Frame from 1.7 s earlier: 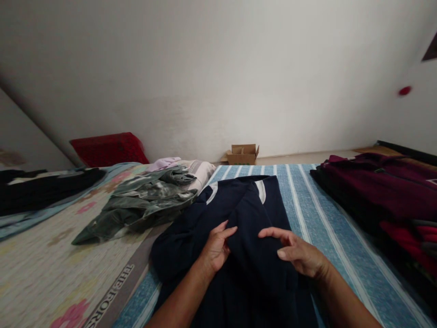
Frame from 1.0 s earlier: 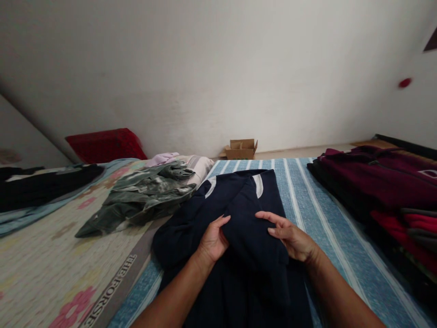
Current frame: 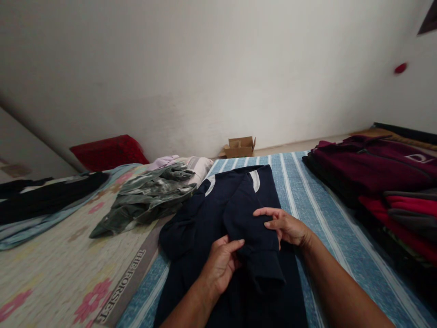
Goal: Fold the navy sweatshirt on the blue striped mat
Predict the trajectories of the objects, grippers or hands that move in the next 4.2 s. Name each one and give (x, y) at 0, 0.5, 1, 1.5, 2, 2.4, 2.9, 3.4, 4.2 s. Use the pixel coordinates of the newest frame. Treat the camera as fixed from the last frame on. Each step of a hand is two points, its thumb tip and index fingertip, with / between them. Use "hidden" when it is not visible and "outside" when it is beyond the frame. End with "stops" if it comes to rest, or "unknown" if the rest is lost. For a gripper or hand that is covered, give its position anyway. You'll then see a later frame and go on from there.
navy sweatshirt: (234, 237) (233, 236) (231, 239) (233, 237) (229, 228) stops
left hand: (246, 241)/(244, 234) (251, 248)/(242, 232) (251, 237)/(244, 220) (272, 246)/(254, 222) (251, 213)/(251, 204) (260, 194)/(253, 185) (262, 195)/(254, 185) stops
right hand: (266, 227)/(255, 214) (267, 232)/(257, 218) (269, 229)/(263, 218) (267, 221)/(265, 215) (259, 215)/(257, 216) (251, 240)/(248, 242) (248, 251)/(244, 248) (247, 250)/(243, 246) (246, 246)/(242, 243)

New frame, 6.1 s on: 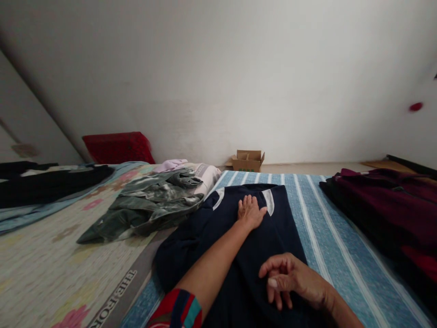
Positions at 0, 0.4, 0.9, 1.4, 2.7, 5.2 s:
navy sweatshirt: (239, 252) (239, 252) (239, 252) (239, 252) (239, 252) (253, 289)
left hand: (265, 208)/(255, 198) (248, 194)/(237, 189) (245, 204)/(237, 197) (236, 234)/(232, 223) (235, 263)/(223, 245) (235, 267)/(231, 241)
right hand: (267, 286)/(260, 280) (269, 284)/(260, 278) (269, 284)/(261, 279) (273, 287)/(264, 279) (270, 291)/(263, 282) (204, 246)/(207, 242)

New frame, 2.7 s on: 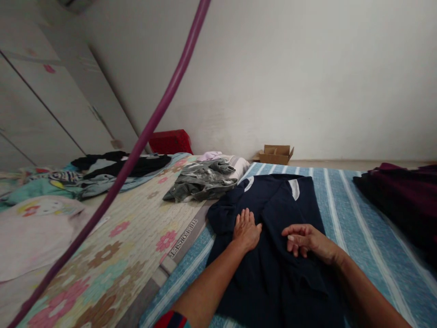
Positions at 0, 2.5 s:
right hand: (287, 237)/(283, 236) (238, 209)/(240, 208)

